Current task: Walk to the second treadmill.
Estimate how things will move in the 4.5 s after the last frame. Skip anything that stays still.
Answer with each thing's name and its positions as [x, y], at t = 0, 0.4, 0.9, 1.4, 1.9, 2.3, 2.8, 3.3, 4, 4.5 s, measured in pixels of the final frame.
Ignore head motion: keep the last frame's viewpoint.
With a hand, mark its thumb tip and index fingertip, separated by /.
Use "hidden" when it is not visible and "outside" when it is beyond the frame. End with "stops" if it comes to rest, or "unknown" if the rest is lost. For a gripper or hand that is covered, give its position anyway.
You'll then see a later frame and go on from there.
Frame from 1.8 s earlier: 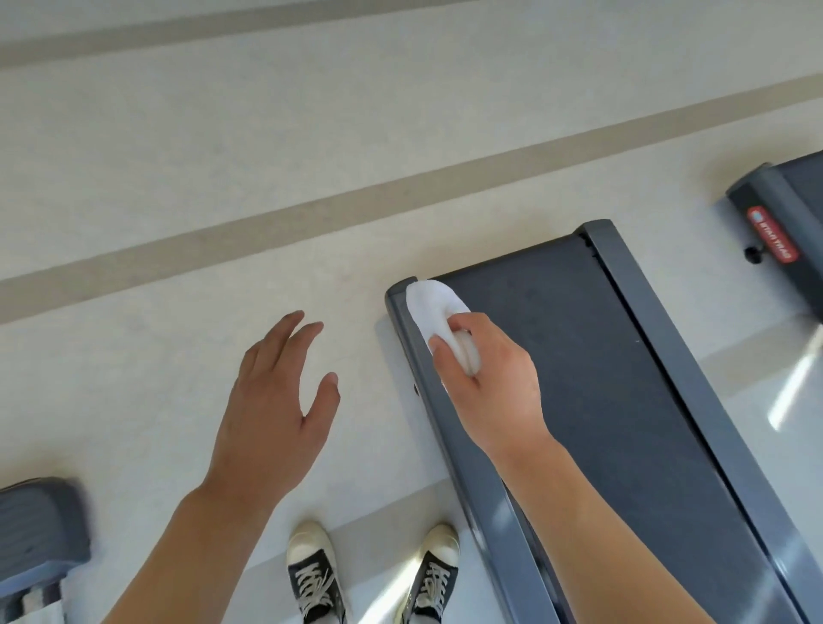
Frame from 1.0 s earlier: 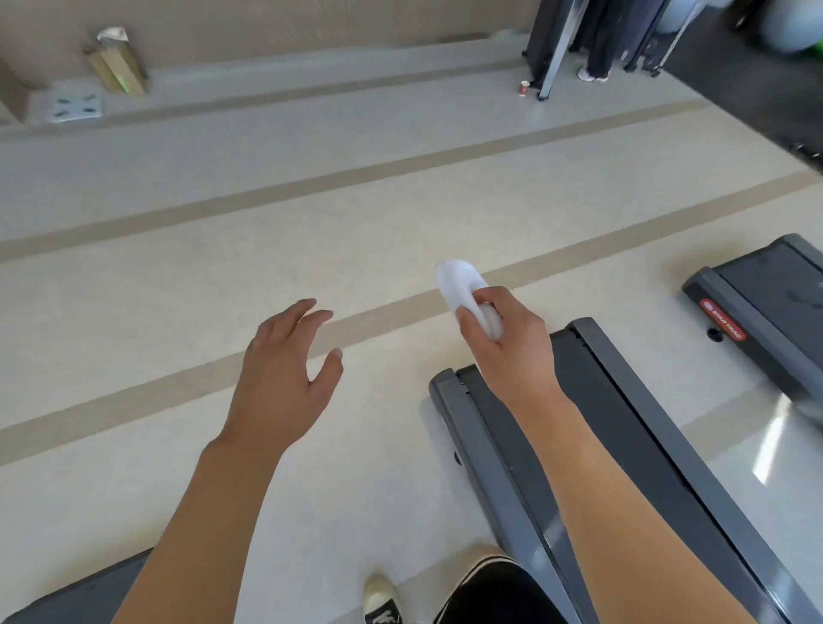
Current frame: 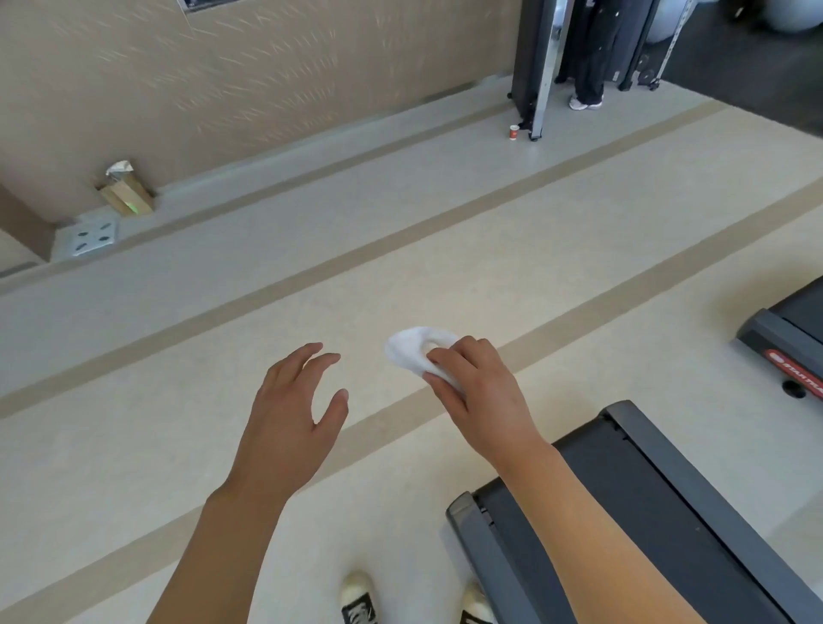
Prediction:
white towel: [418, 350] [418, 287] [403, 208] [507, 173] [652, 147] [720, 141] [794, 110] outside outside outside
left hand: [338, 391]/[338, 358] [361, 296]/[366, 278] [354, 209]/[363, 206] [459, 165]/[465, 163] [608, 127]/[614, 126] [679, 118]/[688, 118] [752, 88]/[763, 91] outside outside outside
right hand: [437, 372]/[435, 360] [427, 305]/[431, 298] [402, 219]/[411, 218] [504, 183]/[511, 182] [645, 157]/[653, 157] [709, 150]/[718, 151] [787, 113]/[787, 123] outside outside outside

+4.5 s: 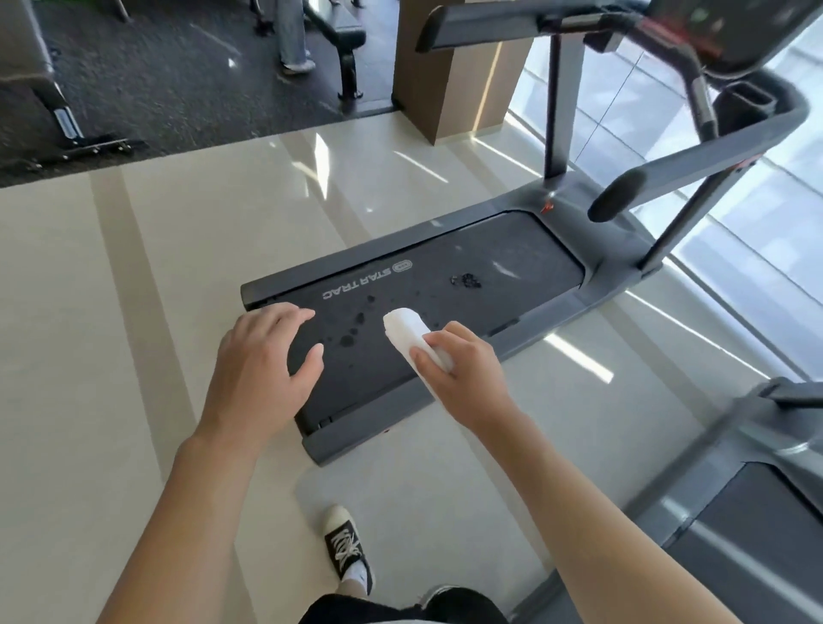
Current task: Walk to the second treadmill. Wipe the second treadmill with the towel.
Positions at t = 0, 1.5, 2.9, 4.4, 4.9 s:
white towel: [410, 336] [338, 296] [294, 371] [271, 355] [278, 385]
left hand: [313, 347]/[308, 320] [300, 322]/[294, 318] [300, 379]/[284, 379] [288, 381]/[280, 373] [278, 385]/[276, 384]
right hand: [420, 349]/[422, 350] [343, 299]/[344, 300] [298, 373]/[299, 372] [272, 356]/[278, 349] [278, 383]/[287, 377]

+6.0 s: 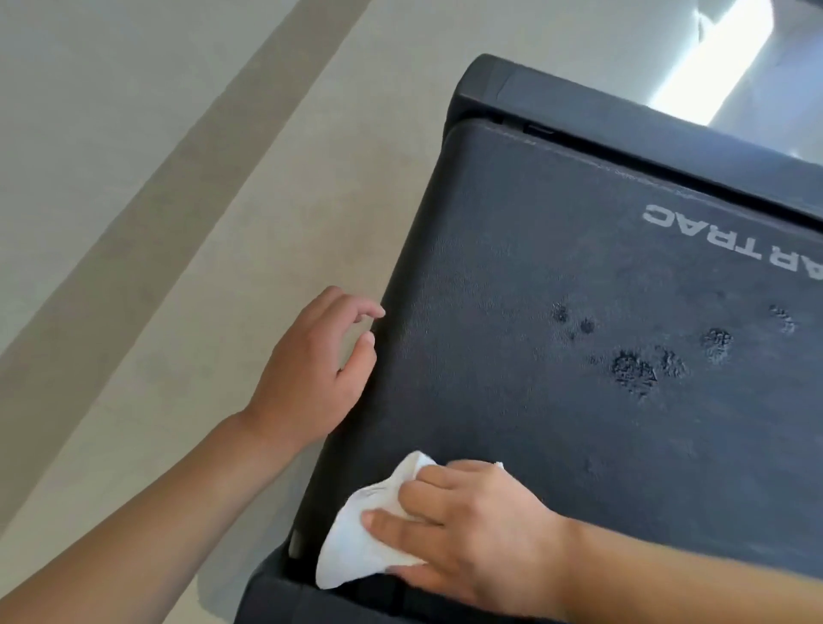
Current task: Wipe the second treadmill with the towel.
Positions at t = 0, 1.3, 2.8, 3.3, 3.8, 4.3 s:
white towel: [373, 521] [529, 284] [677, 260] [682, 238] [575, 320] [493, 293]
left hand: [364, 337]/[377, 320] [451, 327]/[459, 301] [456, 314]/[475, 280] [461, 336]/[476, 294] [461, 335]/[474, 295] [461, 339]/[468, 299]
right hand: [384, 553]/[370, 510] [537, 298]/[531, 290] [682, 263]/[684, 287] [687, 244]/[692, 271] [574, 342]/[561, 322] [501, 315]/[501, 305]

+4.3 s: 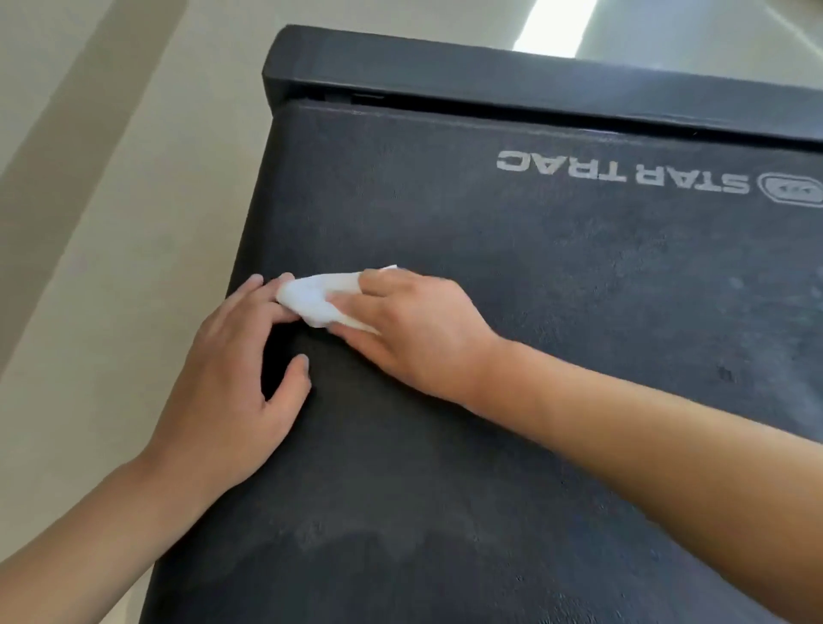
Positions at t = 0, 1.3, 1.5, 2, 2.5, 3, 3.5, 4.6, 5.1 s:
white towel: [324, 297] [476, 395] [594, 287] [401, 384] [429, 446] [555, 273] [441, 494] [527, 421] [690, 212]
left hand: [300, 361]/[304, 310] [360, 352]/[373, 322] [393, 364]/[407, 331] [329, 389]/[359, 341] [349, 421]/[366, 357] [340, 416]/[360, 359] [281, 452]/[319, 399] [468, 361]/[480, 318] [472, 363]/[486, 318]
right hand: [333, 322]/[345, 307] [491, 415]/[482, 380] [604, 306]/[633, 341] [424, 404]/[408, 367] [449, 485]/[436, 439] [563, 290]/[577, 299] [461, 520]/[436, 473] [552, 450]/[534, 411] [700, 224]/[706, 252]

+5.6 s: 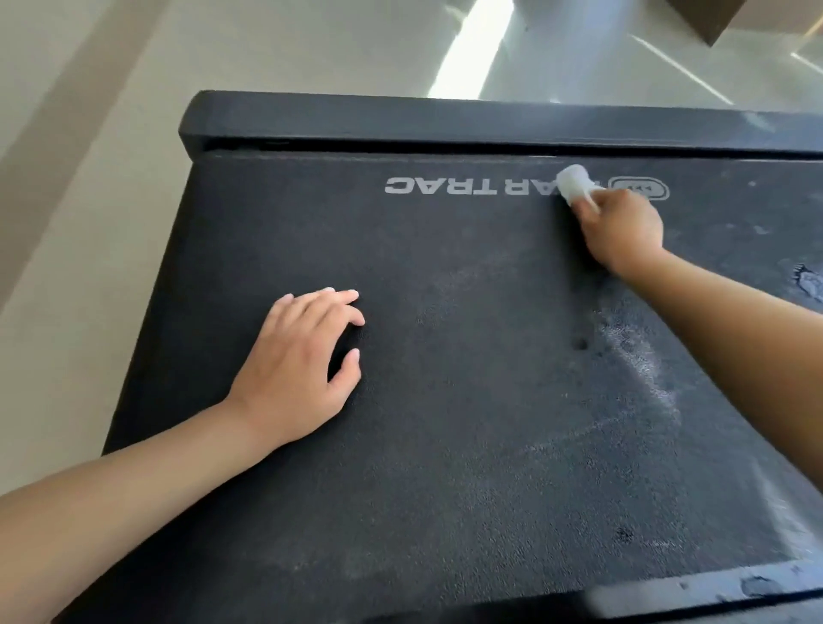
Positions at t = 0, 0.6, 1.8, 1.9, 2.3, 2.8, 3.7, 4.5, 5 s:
white towel: [577, 188] [484, 167] [527, 301] [572, 243] [473, 402] [493, 363] [505, 412] [650, 318] [480, 489]
left hand: [350, 355]/[355, 331] [349, 355]/[355, 330] [430, 358]/[448, 322] [428, 361]/[450, 325] [429, 359]/[449, 323] [430, 359]/[449, 326] [433, 362]/[446, 326] [443, 376]/[464, 347] [509, 374]/[530, 354]
right hand: [577, 189]/[589, 220] [490, 173]/[510, 198] [542, 318]/[536, 304] [575, 256]/[585, 267] [486, 428]/[475, 397] [507, 388]/[506, 368] [516, 440]/[503, 411] [663, 331]/[664, 340] [488, 524]/[483, 479]

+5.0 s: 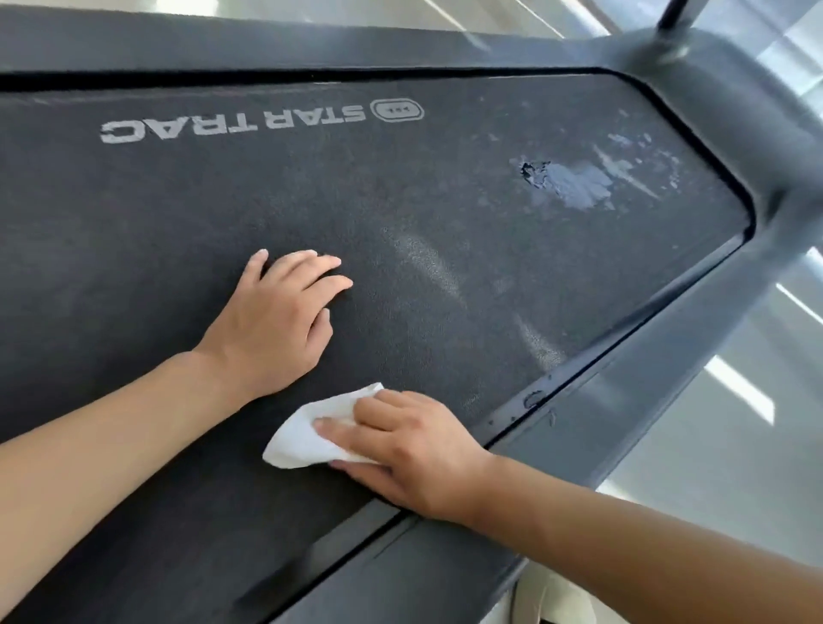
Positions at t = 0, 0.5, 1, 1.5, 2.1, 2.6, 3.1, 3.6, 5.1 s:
white towel: [318, 428] [485, 323] [566, 301] [509, 344] [524, 352] [433, 399] [407, 220] [392, 89] [357, 236]
left hand: [320, 314]/[337, 289] [331, 319]/[341, 294] [342, 343]/[349, 317] [386, 343]/[393, 321] [401, 344]/[403, 321] [389, 292]/[382, 269] [369, 266]/[347, 230] [353, 255]/[330, 223] [324, 261]/[316, 236]
right hand: [332, 454]/[319, 418] [491, 345]/[497, 349] [570, 307]/[578, 321] [524, 360]/[523, 352] [532, 366]/[540, 372] [450, 417]/[433, 393] [414, 229]/[415, 230] [405, 100]/[404, 111] [360, 245]/[350, 232]

